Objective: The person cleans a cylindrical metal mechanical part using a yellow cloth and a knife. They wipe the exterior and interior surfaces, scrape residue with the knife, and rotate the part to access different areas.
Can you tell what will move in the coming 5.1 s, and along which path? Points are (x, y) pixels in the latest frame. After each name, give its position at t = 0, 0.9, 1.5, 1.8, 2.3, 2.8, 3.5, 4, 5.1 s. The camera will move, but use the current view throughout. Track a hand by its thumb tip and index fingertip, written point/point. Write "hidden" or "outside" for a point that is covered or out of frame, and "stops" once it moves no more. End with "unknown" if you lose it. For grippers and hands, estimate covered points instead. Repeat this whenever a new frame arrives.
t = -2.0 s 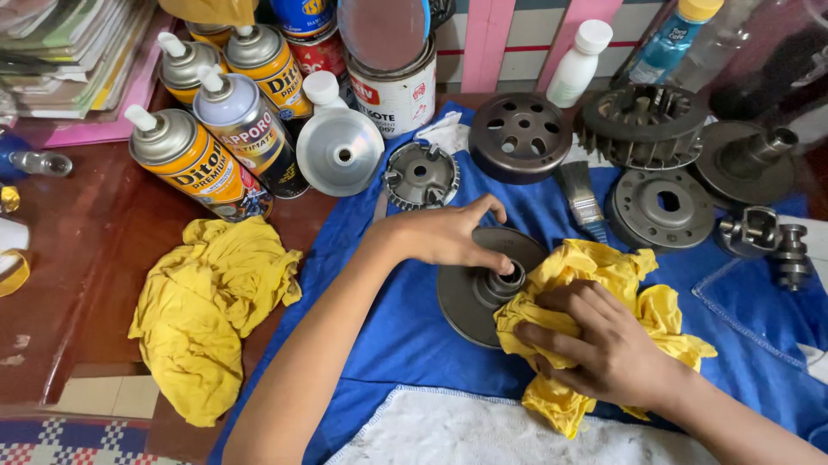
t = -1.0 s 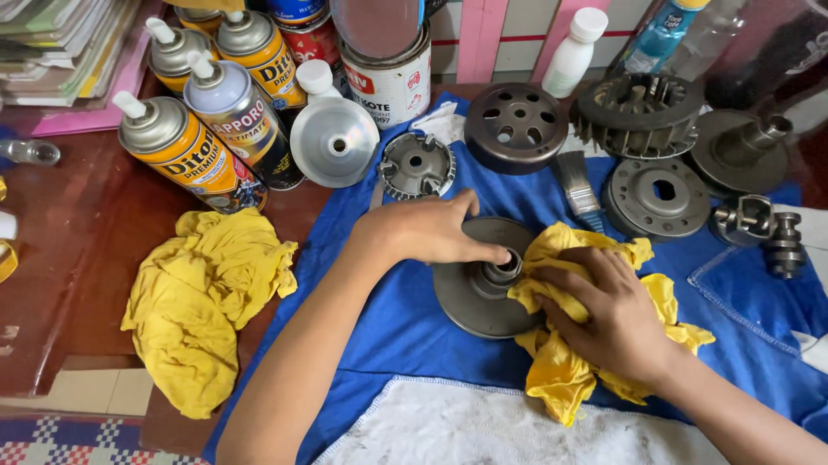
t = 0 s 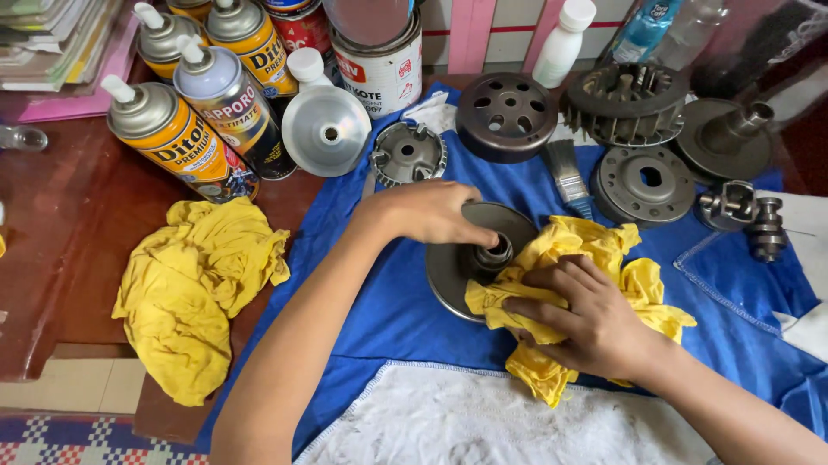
left hand: (501, 251)/(472, 219) (501, 248)/(488, 209) (496, 249)/(517, 193) (498, 251)/(514, 198) (486, 254)/(469, 211) (492, 251)/(491, 191) (488, 248)/(494, 194) (492, 242)/(445, 205) (490, 246)/(469, 202)
right hand: (515, 325)/(505, 303) (528, 269)/(536, 250) (545, 340)/(534, 302) (524, 342)/(510, 301) (535, 345)/(517, 301) (530, 320)/(515, 289) (522, 357)/(502, 317) (541, 275)/(545, 249) (528, 334)/(516, 299)

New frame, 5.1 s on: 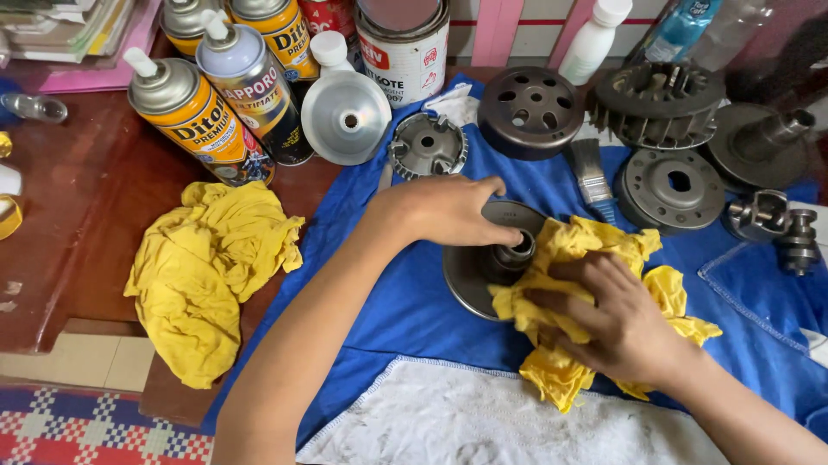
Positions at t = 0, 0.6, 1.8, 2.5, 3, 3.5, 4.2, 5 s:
yellow cloth: (599, 304) (591, 308) (596, 315) (595, 302) (581, 294) (598, 291) (592, 309) (594, 301)
left hand: (512, 241)/(490, 196) (514, 244)/(539, 196) (516, 242)/(532, 198) (517, 242)/(523, 202) (513, 243)/(514, 202) (512, 237)/(496, 195) (519, 242)/(511, 188) (498, 241)/(504, 203)
right hand: (544, 332)/(535, 296) (543, 359)/(528, 323) (545, 378)/(532, 347) (604, 244)/(609, 219) (505, 326)/(490, 278) (637, 239)/(643, 203) (559, 326)/(549, 296) (602, 244)/(604, 219)

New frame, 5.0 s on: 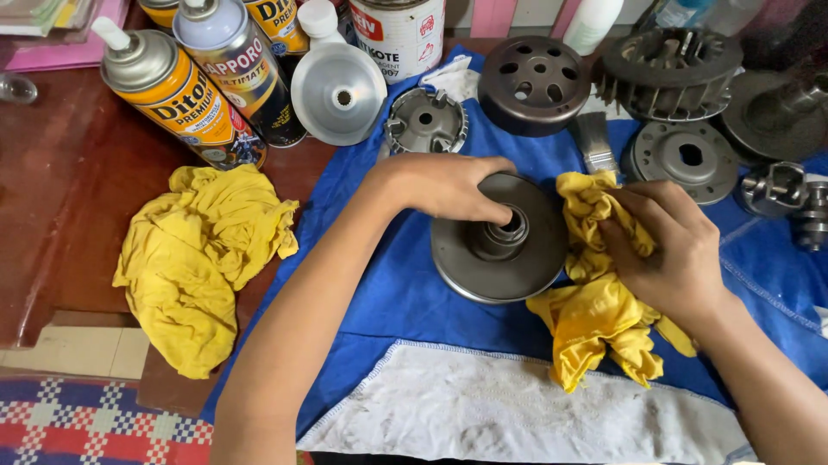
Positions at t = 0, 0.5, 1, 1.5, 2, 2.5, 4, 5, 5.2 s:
round metal pulley disc with central hub: (499, 238) (499, 238) (501, 237) (505, 236) (504, 235) (516, 237) (521, 243) (515, 239) (514, 240)
yellow cloth: (600, 279) (592, 285) (599, 275) (599, 277) (596, 284) (600, 282) (634, 284) stops
left hand: (501, 219)/(507, 178) (502, 222)/(496, 179) (507, 218)/(487, 183) (509, 218)/(513, 179) (508, 222)/(480, 186) (541, 242)/(496, 159) (580, 161)/(490, 211) (584, 164)/(486, 207) (582, 167)/(480, 208)
right hand: (610, 219)/(613, 193) (538, 305)/(528, 259) (609, 213)/(623, 181) (614, 223)/(608, 182) (605, 245)/(597, 207) (610, 228)/(604, 186) (430, 375)/(409, 352) (359, 285)/(354, 267) (349, 292)/(348, 277)

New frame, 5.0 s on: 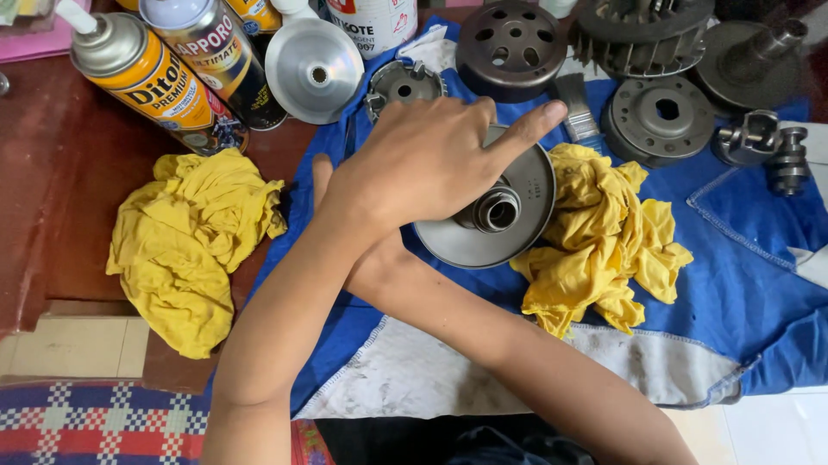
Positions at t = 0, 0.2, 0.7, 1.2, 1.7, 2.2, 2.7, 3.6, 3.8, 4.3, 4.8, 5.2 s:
round metal pulley disc with central hub: (489, 207) (488, 208) (490, 209) (507, 223) (508, 220) (512, 221) (520, 220) (522, 221) (524, 221) (530, 224) (531, 224) (523, 216)
knife with dark red handle: hidden hidden (484, 372) (626, 308) (585, 278) (598, 277) (598, 277) (607, 271) (611, 268) (617, 253) (628, 235) (639, 241)
left hand: (551, 123)/(460, 176) (550, 127)/(454, 178) (548, 143)/(464, 143) (490, 258)/(497, 154) (496, 246)/(508, 150) (504, 248)/(528, 133) (507, 254)/(541, 134) (509, 250)/(541, 137) (505, 253)/(549, 139) (506, 261)/(558, 147) (500, 268)/(560, 148) (520, 254)/(557, 131)
right hand: (342, 266)/(336, 248) (331, 272)/(329, 258) (559, 428)/(525, 366) (664, 358)/(666, 326) (613, 321)/(602, 280) (637, 320)/(620, 287) (642, 322)/(619, 290) (646, 314)/(630, 282) (655, 314)/(636, 277) (695, 313)/(649, 270) (649, 235)/(722, 295) (695, 273)/(685, 221)

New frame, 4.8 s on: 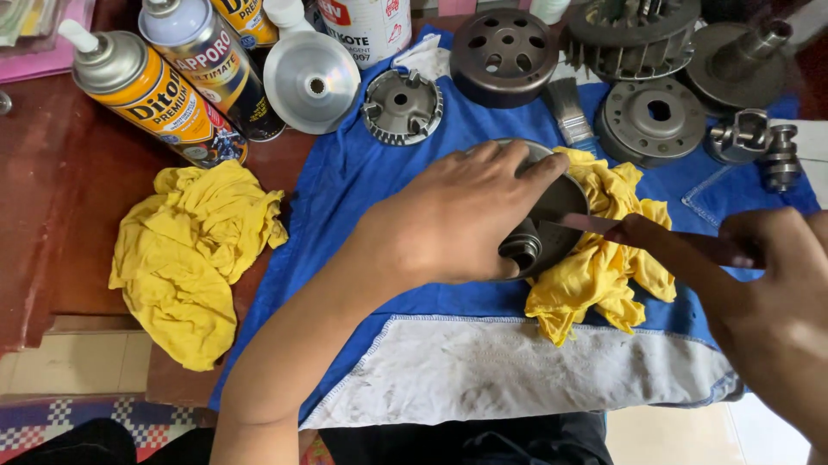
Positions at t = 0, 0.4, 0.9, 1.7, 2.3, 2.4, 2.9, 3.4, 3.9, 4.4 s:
round metal pulley disc with central hub: (528, 225) (520, 217) (509, 218) (514, 224) (508, 225) (502, 225) (507, 232) (513, 228) (485, 200) (481, 205)
yellow cloth: (600, 248) (600, 248) (600, 248) (600, 248) (600, 248) (600, 248) (600, 248) (600, 248) (584, 246) (585, 201)
knife with dark red handle: (621, 232) (632, 239) (606, 280) (538, 304) (504, 321) (474, 351) (389, 293) (347, 185) stops
left hand: (499, 269)/(554, 151) (518, 254)/(550, 135) (557, 177)/(524, 129) (572, 177)/(522, 139) (570, 180)/(511, 161) (566, 176)/(498, 168) (579, 190)/(493, 146) (575, 189)/(495, 142) (521, 148)/(478, 133) (505, 123)/(481, 135)
right hand: (641, 233)/(714, 289) (688, 270)/(677, 219) (664, 320)/(627, 287) (568, 348)/(552, 302) (520, 352)/(519, 310) (495, 378)/(489, 351) (397, 309)/(390, 300) (355, 314)/(349, 287) (560, 228)/(581, 166) (519, 180)/(512, 125)

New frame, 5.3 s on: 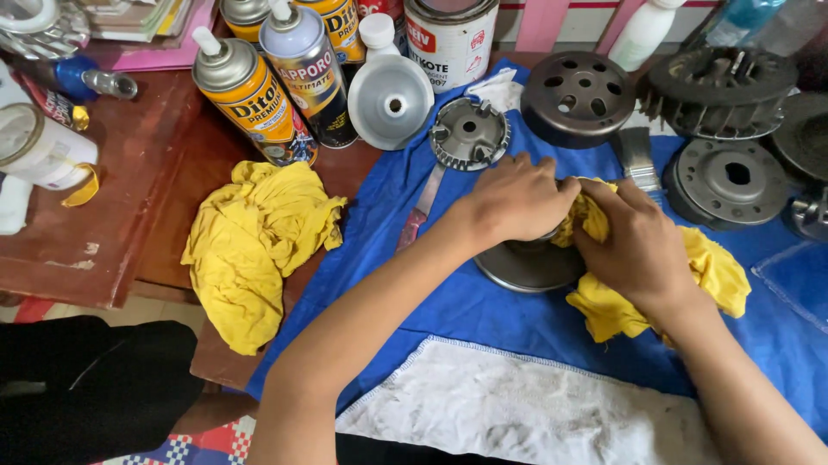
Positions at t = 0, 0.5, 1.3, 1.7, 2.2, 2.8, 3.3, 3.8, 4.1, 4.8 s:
yellow cloth: (640, 265) (633, 275) (636, 259) (620, 257) (637, 262) (646, 266) (616, 263) (639, 263) stops
left hand: (563, 197)/(556, 192) (584, 173)/(523, 184) (582, 184)/(547, 172) (584, 185)/(557, 178) (590, 188)/(588, 182) (590, 191)/(539, 169) (592, 193)/(576, 188) (589, 234)/(586, 183) (536, 260)/(569, 188) (529, 256)/(564, 192)
right hand: (584, 230)/(577, 182) (572, 296)/(578, 256) (563, 281)/(573, 249) (562, 298)/(556, 258) (586, 261)/(587, 218) (599, 243)/(599, 197) (545, 304)/(538, 274) (586, 244)/(587, 207) (581, 241)/(590, 208) (577, 273)/(586, 248)

